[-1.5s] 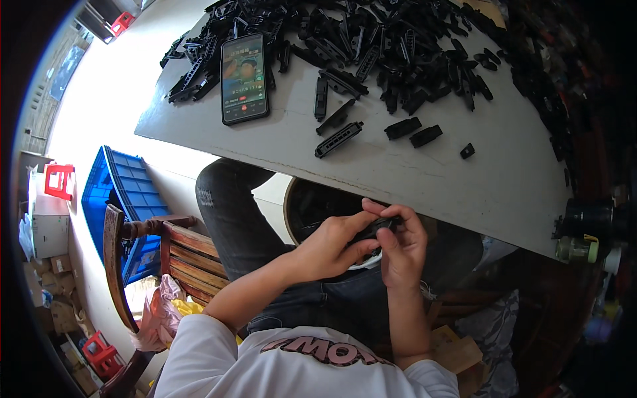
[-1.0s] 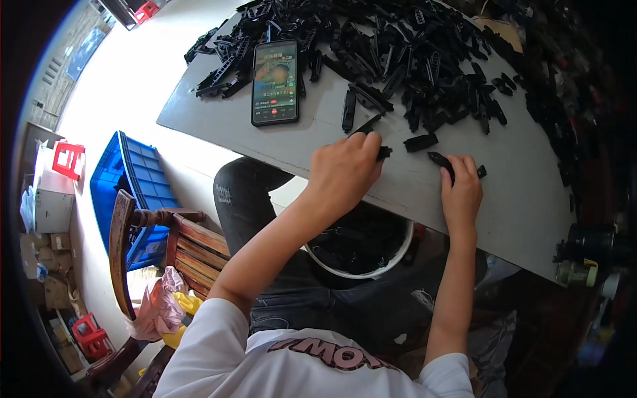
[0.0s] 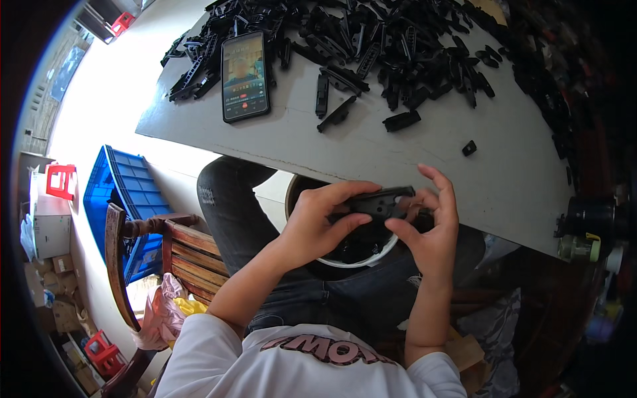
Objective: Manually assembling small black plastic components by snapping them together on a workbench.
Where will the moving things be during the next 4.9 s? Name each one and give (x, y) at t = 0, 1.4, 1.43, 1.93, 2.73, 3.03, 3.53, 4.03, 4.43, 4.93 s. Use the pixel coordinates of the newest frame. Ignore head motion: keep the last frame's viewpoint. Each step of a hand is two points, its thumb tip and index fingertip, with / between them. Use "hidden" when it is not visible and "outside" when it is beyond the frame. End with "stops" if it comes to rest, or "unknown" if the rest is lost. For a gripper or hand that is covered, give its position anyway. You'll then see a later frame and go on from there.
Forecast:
black slotted plastic bracket: (378, 197) (416, 178) (415, 181) (394, 231) hidden hidden hidden hidden hidden hidden
black plastic bracket: (336, 113) (333, 152) (335, 152) (358, 173) hidden hidden hidden hidden hidden hidden
black plastic cover: (401, 120) (410, 140) (412, 142) (374, 187) hidden hidden hidden hidden hidden hidden
black plastic bracket: (321, 95) (321, 95) (321, 95) (321, 95) (321, 95) (325, 93) (341, 145) (375, 167) (372, 181) (424, 155)
black plastic cover: hidden hidden hidden hidden hidden hidden (423, 145) (387, 184) (379, 191) hidden
left hand: (367, 221)/(373, 188) (331, 158)/(329, 144) (331, 158)/(331, 145) (366, 199)/(359, 163) (346, 138)/(337, 119) (317, 113)/(313, 94) (358, 156)/(344, 135) (388, 191)/(384, 164) (380, 207)/(383, 178) (369, 141)/(372, 115)
right hand: (385, 218)/(407, 190) (411, 147)/(409, 132) (409, 149)/(408, 134) (377, 192)/(384, 178) (365, 204)/(372, 191) (421, 137)/(418, 121) (417, 147)/(427, 133) (396, 195)/(403, 176) (379, 206)/(387, 182) (429, 143)/(439, 123)

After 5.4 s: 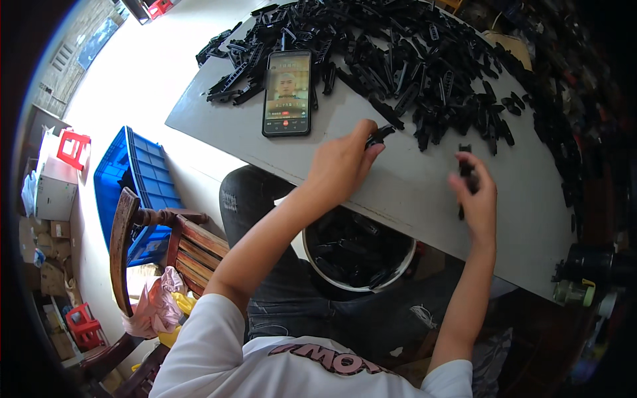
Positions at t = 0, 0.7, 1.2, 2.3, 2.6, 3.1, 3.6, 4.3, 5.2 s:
black plastic bracket: (378, 136) (418, 222) (466, 195) hidden hidden hidden hidden hidden hidden
black plastic cover: (466, 169) (420, 231) hidden hidden hidden hidden hidden hidden hidden
black plastic bracket: (386, 112) (386, 112) (397, 116) (378, 151) (397, 181) (360, 259) hidden hidden hidden
black plastic cover: hidden hidden hidden (446, 176) (426, 192) (378, 262) hidden hidden hidden
left hand: (377, 151)/(369, 136) (409, 242)/(421, 216) (392, 124)/(390, 108) (379, 161)/(379, 145) (398, 194)/(394, 171) (359, 268)/(366, 254) (363, 251)/(374, 239) (393, 138)/(405, 117) (365, 162)/(373, 154)
right hand: (455, 175)/(458, 158) (420, 228)/(431, 207) (473, 167)/(474, 161) (456, 163)/(463, 156) (408, 177)/(416, 186) (362, 261)/(373, 255) (384, 243)/(397, 226) (478, 122)/(494, 106) (434, 191)/(437, 166)

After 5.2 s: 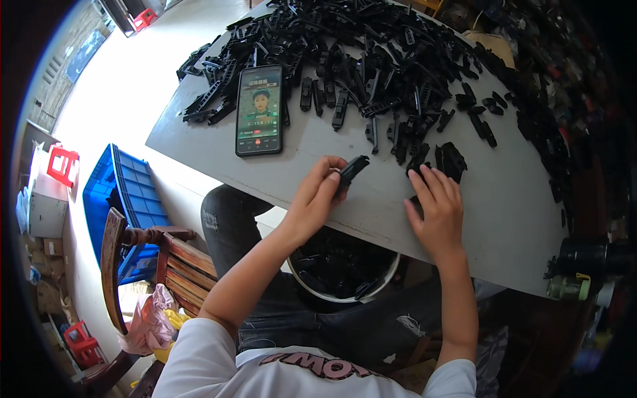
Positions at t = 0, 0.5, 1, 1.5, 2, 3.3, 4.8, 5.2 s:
black plastic bracket: (349, 174) (358, 193) (389, 213) (393, 236) (432, 240) hidden hidden hidden
black plastic cover: (417, 205) (432, 194) (395, 228) (398, 242) hidden hidden hidden hidden
black plastic cover: hidden hidden (434, 200) (434, 200) (434, 200) (434, 226) hidden hidden
black plastic bracket: hidden hidden hidden hidden hidden (350, 161) (385, 200) (358, 208)
left hand: (337, 177)/(346, 167) (363, 204)/(360, 182) (391, 236)/(388, 206) (389, 253)/(399, 223) (363, 114)/(345, 83) (377, 242)/(369, 208) (383, 211)/(385, 196) (369, 220)/(375, 207)
right hand: (412, 200)/(414, 175) (438, 189)/(437, 181) (411, 229)/(416, 212) (404, 245)/(402, 207) (445, 227)/(442, 218) (434, 229)/(442, 216) (450, 182)/(456, 166) (447, 177)/(453, 167)

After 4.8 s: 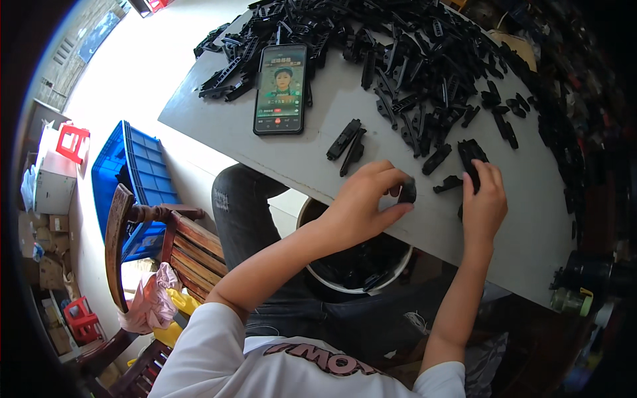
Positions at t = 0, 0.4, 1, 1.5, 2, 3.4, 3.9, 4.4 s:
black plastic bracket: (406, 190) (379, 196) (391, 213) (365, 260) hidden hidden hidden hidden
black plastic bracket: (352, 152) (352, 152) (352, 152) (352, 152) (355, 147) (398, 242) hidden hidden
black plastic bracket: (343, 139) (343, 139) (343, 139) (343, 139) (343, 139) (343, 139) (365, 146) (421, 200)
black plastic cover: (470, 164) (466, 159) (407, 223) (379, 264) hidden hidden hidden hidden
black plastic cover: hidden hidden (479, 153) (479, 153) (479, 153) (479, 153) (480, 145) (425, 213)
left hand: (402, 202)/(405, 186) (388, 209)/(394, 197) (396, 236)/(392, 204) (357, 272)/(372, 247) (359, 173)/(344, 161) (390, 261)/(396, 230) (349, 146)/(358, 131) (413, 223)/(412, 196)
right hand: (469, 178)/(476, 163) (466, 173)/(473, 163) (412, 228)/(411, 219) (367, 262)/(371, 247) (425, 233)/(423, 227) (403, 243)/(411, 222) (484, 150)/(489, 139) (426, 217)/(430, 201)

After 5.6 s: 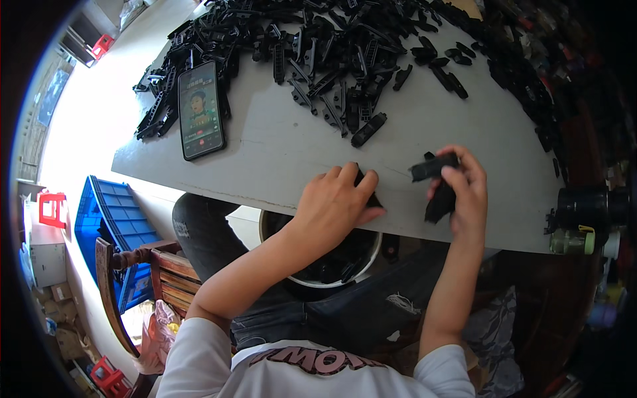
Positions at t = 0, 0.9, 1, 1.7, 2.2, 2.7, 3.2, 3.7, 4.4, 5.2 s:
black plastic bracket: (366, 187) (336, 291) (336, 292) hidden hidden hidden hidden hidden hidden hidden
black plastic cover: (433, 167) (347, 291) (347, 293) hidden hidden hidden hidden hidden hidden hidden
black plastic bracket: (368, 129) (368, 129) (368, 129) (368, 129) (368, 129) (338, 120) (314, 149) (287, 185) (287, 185) (279, 201)
black plastic bracket: hidden hidden hidden hidden hidden hidden (357, 157) (325, 195) (363, 245) (383, 250)
black plastic cover: hidden hidden hidden hidden hidden hidden hidden (431, 175) (370, 249) hidden
black plastic cover: hidden hidden hidden hidden hidden hidden (400, 160) (400, 160) (400, 160) (389, 218)
left hand: (367, 208)/(365, 184) (332, 302)/(336, 285) (329, 304)/(333, 287) (302, 236)/(299, 212) (341, 218)/(361, 186) (343, 160)/(357, 131) (336, 180)/(344, 154) (327, 206)/(319, 184) (360, 269)/(360, 235) (283, 215)/(278, 192)
right hand: (442, 166)/(437, 153) (338, 293)/(342, 273) (335, 294)/(338, 275) (345, 234)/(356, 212) (434, 76)/(449, 59) (392, 88)/(399, 70) (408, 126)/(414, 106) (433, 187)/(437, 173) (364, 253)/(367, 227) (399, 214)/(392, 205)

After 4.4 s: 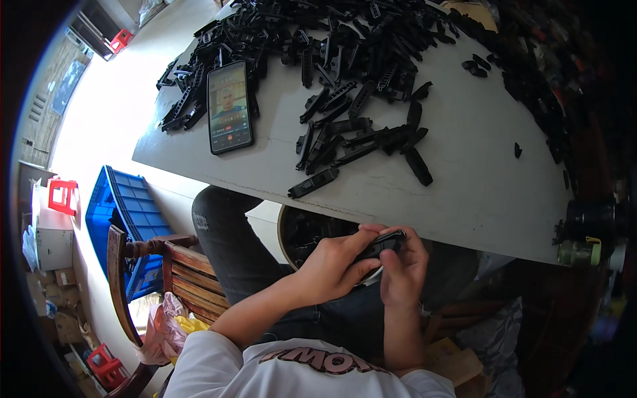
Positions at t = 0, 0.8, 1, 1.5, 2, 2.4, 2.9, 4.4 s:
black plastic bracket: (313, 183) (304, 199) (344, 216) (357, 245) hidden hidden hidden hidden
black plastic bracket: (381, 244) (399, 251) hidden hidden hidden hidden hidden hidden
black plastic cover: (418, 166) (407, 219) (361, 233) (376, 244) hidden hidden hidden hidden
black plastic bracket: (305, 146) (305, 146) (305, 146) (305, 146) (305, 165) (334, 198) (347, 246) hidden
black plastic cover: (414, 139) (414, 139) (414, 139) (414, 139) (431, 145) (405, 192) (359, 256) hidden
black plastic cover: hidden hidden hidden hidden hidden (425, 151) (425, 151) (376, 222)
left hand: (377, 267)/(378, 235) (305, 213)/(301, 191) (334, 239)/(333, 209) (352, 263)/(356, 239) (291, 173)/(296, 153) (337, 217)/(332, 193) (342, 262)/(349, 234) (371, 235)/(363, 204)
right hand: (383, 251)/(386, 227) (416, 216)/(409, 208) (375, 226)/(370, 223) (364, 241)/(369, 229) (421, 133)/(424, 130) (420, 188)/(425, 169) (352, 257)/(364, 230) (380, 226)/(390, 201)

